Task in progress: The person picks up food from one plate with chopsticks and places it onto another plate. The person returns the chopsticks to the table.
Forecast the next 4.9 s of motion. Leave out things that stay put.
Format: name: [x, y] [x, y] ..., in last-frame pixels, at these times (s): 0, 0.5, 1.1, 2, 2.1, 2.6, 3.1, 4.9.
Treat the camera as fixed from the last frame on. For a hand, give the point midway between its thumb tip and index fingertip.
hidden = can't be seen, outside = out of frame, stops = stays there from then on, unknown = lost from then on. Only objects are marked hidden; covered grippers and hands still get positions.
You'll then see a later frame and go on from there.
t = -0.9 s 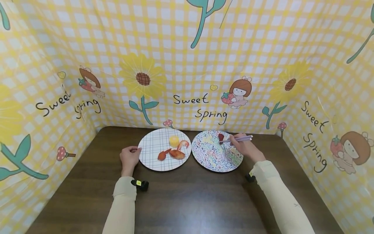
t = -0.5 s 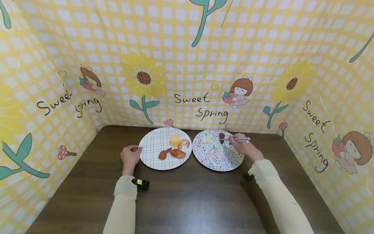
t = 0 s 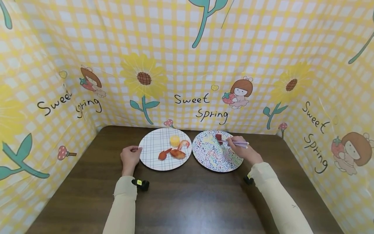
purple chopsticks: [234, 142] [231, 141] [234, 147] [231, 147] [230, 147] [224, 148] [214, 150] hidden
dark red drumstick: [219, 138] [219, 138] [220, 134] [216, 132] [215, 131] [207, 131] [197, 135] hidden
right hand: [221, 143] [220, 141] [220, 143] [216, 140] [214, 140] [207, 140] [197, 143] unknown

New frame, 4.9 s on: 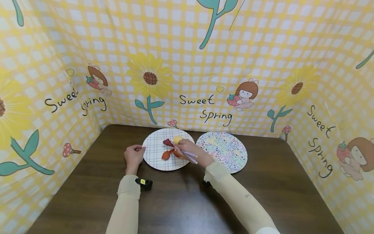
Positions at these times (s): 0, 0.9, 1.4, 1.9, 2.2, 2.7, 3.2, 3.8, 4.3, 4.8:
purple chopsticks: hidden [181, 150] [182, 149] [191, 149] [205, 149] [236, 143] [254, 132] [255, 141] [257, 151] [257, 153]

